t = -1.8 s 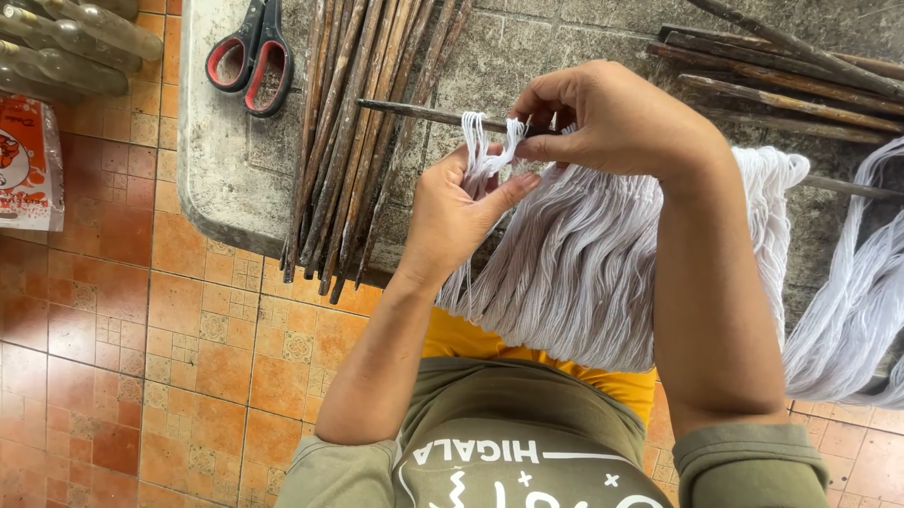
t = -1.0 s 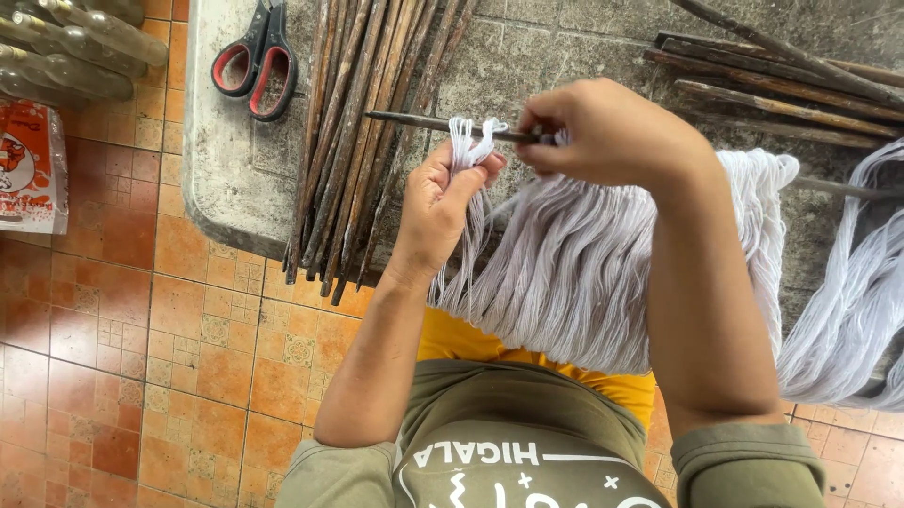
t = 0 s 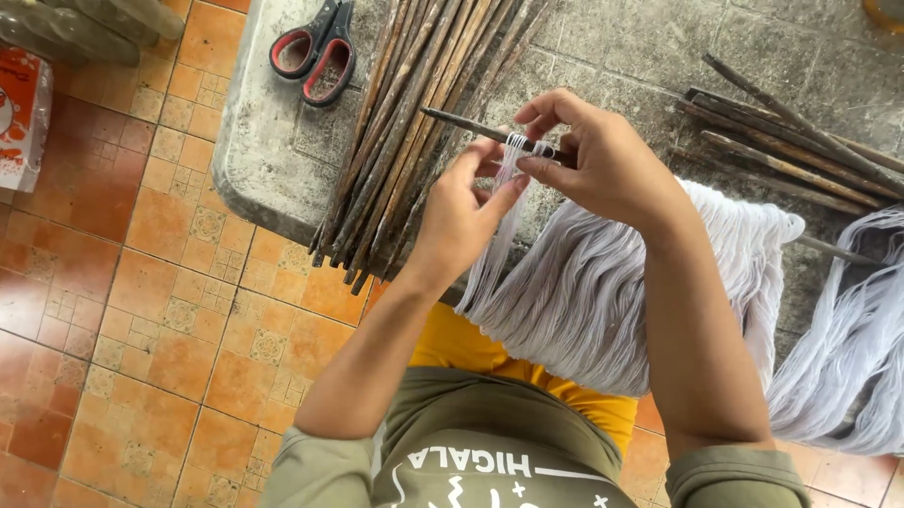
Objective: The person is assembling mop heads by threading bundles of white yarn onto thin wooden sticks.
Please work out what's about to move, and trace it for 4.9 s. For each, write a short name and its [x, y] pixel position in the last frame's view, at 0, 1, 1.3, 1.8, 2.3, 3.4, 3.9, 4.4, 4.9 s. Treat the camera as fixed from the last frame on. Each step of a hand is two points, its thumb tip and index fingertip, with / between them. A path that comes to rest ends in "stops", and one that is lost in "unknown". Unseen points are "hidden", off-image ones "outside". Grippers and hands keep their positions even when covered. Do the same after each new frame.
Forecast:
long wooden stick loaded with white yarn: [614, 247] [619, 247] [625, 244] [624, 245] [620, 242] [631, 238] stops
small white yarn bundle: [497, 233] [513, 194] [511, 219] [528, 222] [531, 197] [520, 223] stops
left hand: [524, 176]/[507, 147] [547, 199]/[519, 149] [526, 195]/[514, 159] [538, 188]/[540, 189] [562, 187]/[551, 139] [511, 193]/[518, 190] [519, 198]/[512, 181] [530, 200]/[524, 190] [512, 196]/[508, 184]
right hand: [524, 169]/[521, 129] [520, 157]/[528, 141] [524, 165]/[529, 124] [537, 153]/[539, 146] [524, 140]/[535, 150] [538, 183]/[531, 145] [542, 181]/[531, 141] [540, 187]/[532, 140] [538, 179]/[529, 136]

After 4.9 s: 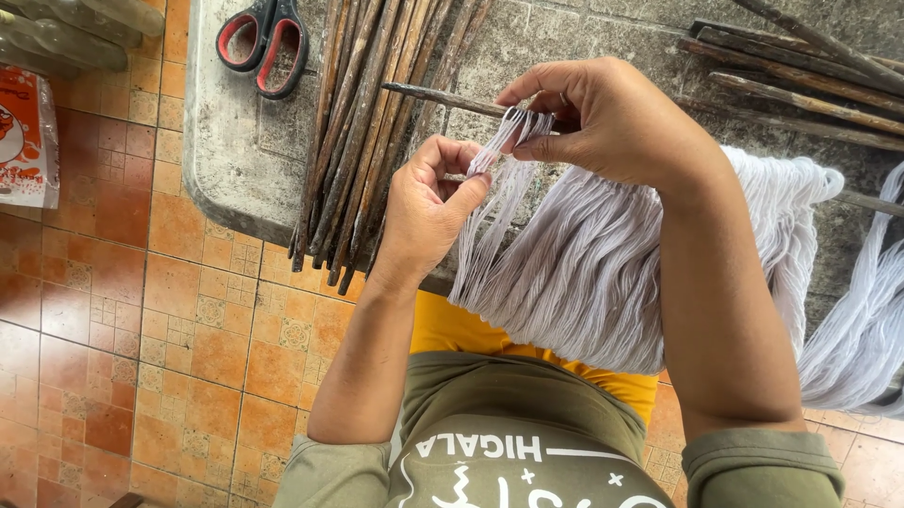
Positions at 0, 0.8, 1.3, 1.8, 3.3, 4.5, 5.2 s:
long wooden stick loaded with white yarn: [619, 214] [621, 216] [625, 217] [622, 213] [614, 209] [633, 207] [636, 223]
small white yarn bundle: [494, 205] [495, 211] [493, 204] [494, 206] [488, 219] [488, 219] [497, 224]
thin wooden stick: hidden hidden hidden hidden hidden [170, 223] [241, 263]
left hand: [486, 178]/[479, 165] [508, 176]/[501, 179] [499, 172]/[491, 162] [518, 180]/[509, 166] [464, 114]/[460, 68] [239, 194]/[255, 183] [328, 208]/[344, 199]
right hand: [510, 157]/[496, 109] [524, 166]/[503, 99] [521, 170]/[504, 98] [514, 154]/[499, 103] [557, 165]/[548, 131] [548, 166]/[540, 132] [561, 167]/[540, 131]

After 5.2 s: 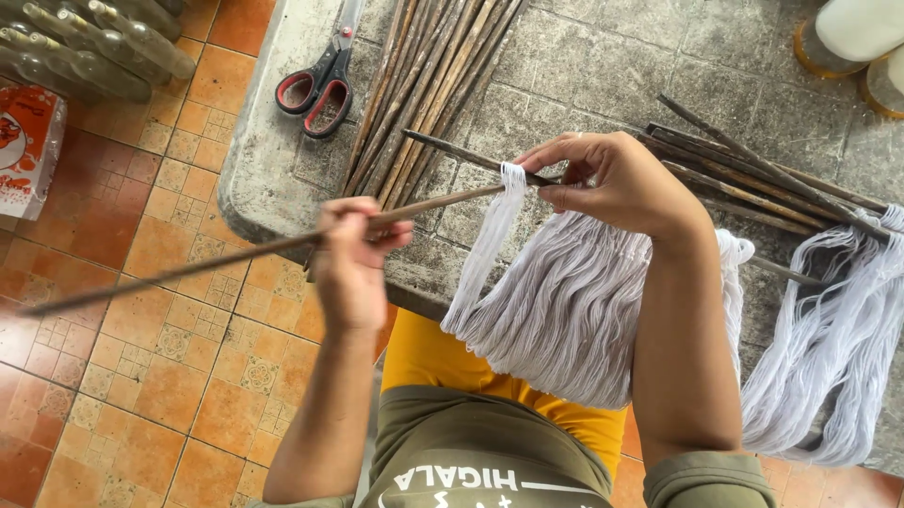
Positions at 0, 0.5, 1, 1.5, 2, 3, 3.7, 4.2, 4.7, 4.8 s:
long wooden stick loaded with white yarn: [596, 254] [577, 257] [715, 316] [715, 316] [715, 316] [620, 279] [604, 241] [629, 250] [645, 263] [649, 261]
small white yarn bundle: [487, 243] [362, 248] outside outside [855, 364] [863, 336] stops
thin wooden stick: [275, 247] [251, 262] [860, 249] outside [856, 216] [847, 201] stops
small white yarn bundle: hidden hidden hidden hidden hidden hidden hidden [509, 232] [503, 250] [503, 263]
left hand: [353, 213]/[366, 208] [285, 194]/[293, 178] [885, 238]/[897, 261] outside/[903, 222] [830, 220]/[852, 191] [612, 289]/[636, 272] [490, 206]/[498, 195] [530, 210]/[529, 211] [516, 196]/[513, 197] [532, 218]/[529, 213]
right hand: [541, 201]/[526, 173] [523, 211]/[500, 169] outside/[900, 271] [876, 505]/[833, 472] [819, 465]/[787, 441] [560, 207]/[572, 186] [531, 197]/[536, 175] [542, 208]/[538, 179] [553, 211]/[544, 179] [552, 212]/[543, 175]

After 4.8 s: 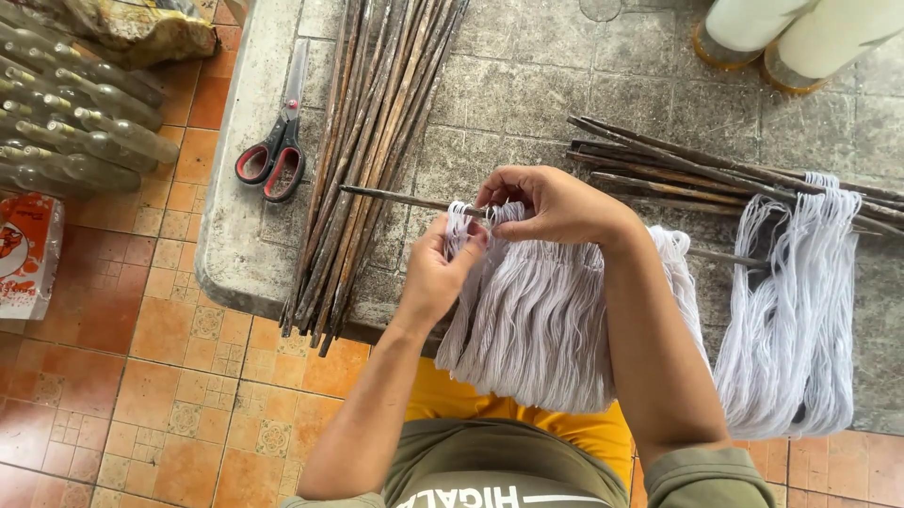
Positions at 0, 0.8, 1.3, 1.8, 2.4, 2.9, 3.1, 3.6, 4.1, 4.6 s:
long wooden stick loaded with white yarn: [558, 268] [554, 269] [518, 289] [505, 258] [516, 254] [521, 255] [519, 257] stops
small white yarn bundle: [463, 289] [448, 277] [434, 281] [439, 273] stops
left hand: [483, 243]/[480, 239] [448, 345]/[471, 359] [428, 275]/[403, 229] [460, 236]/[445, 209] [466, 253]/[439, 210] [442, 244]/[433, 237] [435, 240]/[431, 238] [448, 242]/[439, 227] [441, 240]/[436, 235] [447, 239]/[441, 239]
right hand: [493, 235]/[480, 204] [489, 222]/[470, 202] [469, 226]/[450, 198] [446, 224]/[443, 193] [445, 220]/[443, 197] [451, 224]/[445, 198] stops

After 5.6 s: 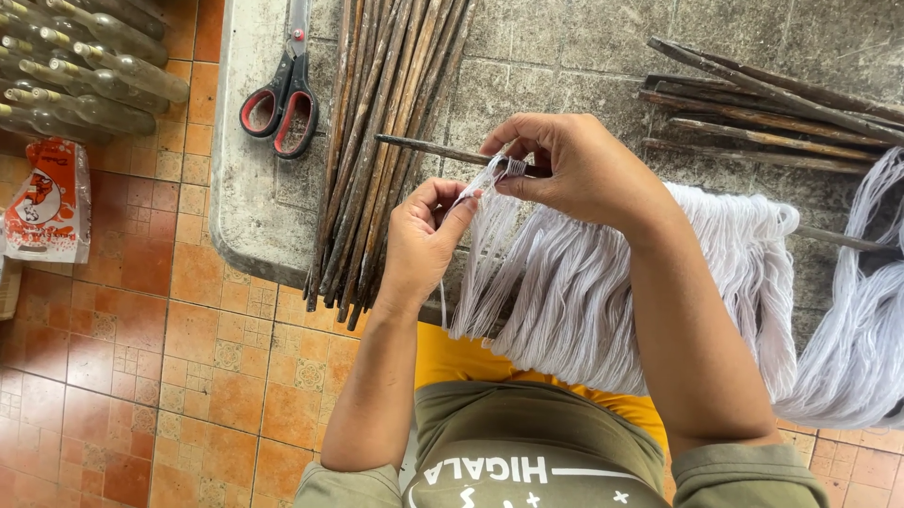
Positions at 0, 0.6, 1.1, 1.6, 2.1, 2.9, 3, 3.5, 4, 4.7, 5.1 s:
long wooden stick loaded with white yarn: [596, 248] [598, 249] [598, 250] [597, 250] [599, 249] [604, 249] [603, 249] [603, 249] [609, 248] [611, 259] [627, 258]
small white yarn bundle: [484, 243] [483, 245] [484, 245] [484, 246] [484, 246] [488, 241] [488, 242] [485, 241] [472, 235] [496, 245] [465, 275]
left hand: [478, 198]/[475, 190] [492, 209]/[480, 198] [485, 206]/[480, 200] [494, 203]/[489, 197] [504, 215]/[499, 208] [494, 201]/[489, 205] [490, 197]/[485, 201] [505, 208]/[488, 195] [483, 186]/[482, 186] [510, 268]/[524, 300] [455, 366]/[425, 388]
right hand: [502, 190]/[488, 159] [496, 188]/[486, 156] [503, 189]/[493, 154] [497, 187]/[494, 152] [500, 189]/[492, 150] [521, 189]/[502, 148] [520, 192]/[502, 148] [515, 196]/[500, 147] [541, 202]/[523, 161] [546, 190]/[487, 142] [567, 213]/[554, 188]

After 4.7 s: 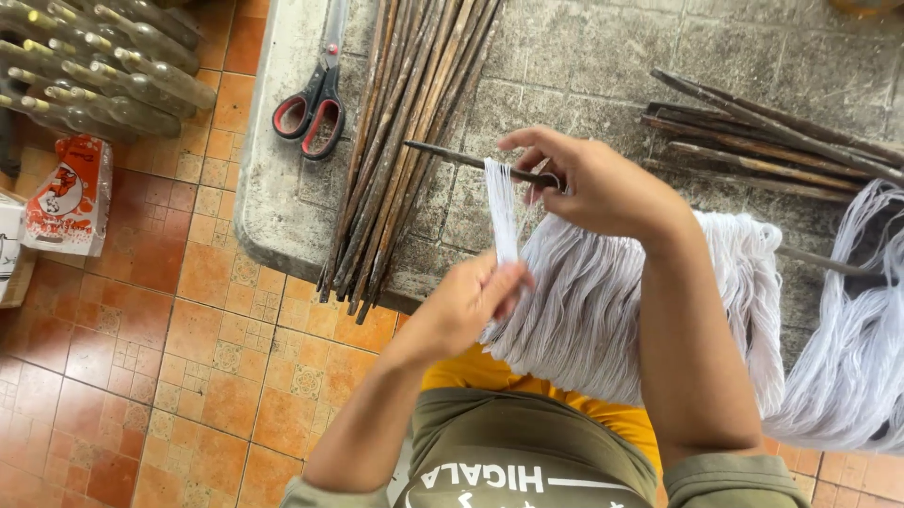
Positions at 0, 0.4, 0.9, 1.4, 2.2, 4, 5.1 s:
long wooden stick loaded with white yarn: [607, 261] [622, 260] [597, 276] [607, 275] [620, 265] [618, 259] [617, 249]
small white yarn bundle: [503, 237] [472, 267] [479, 264] stops
thin wooden stick: hidden hidden hidden hidden [143, 235] [247, 267] [261, 259]
left hand: [514, 263]/[526, 295] [457, 358]/[427, 377] [455, 360]/[450, 334] [467, 187]/[459, 139] [216, 292]/[217, 230] [183, 264]/[230, 268] [217, 254]/[257, 254]
right hand: [550, 196]/[499, 149] [568, 217]/[558, 195] [536, 203]/[457, 163] [535, 205]/[495, 163] [518, 201]/[526, 195] [514, 207]/[507, 189] [568, 113]/[558, 143]

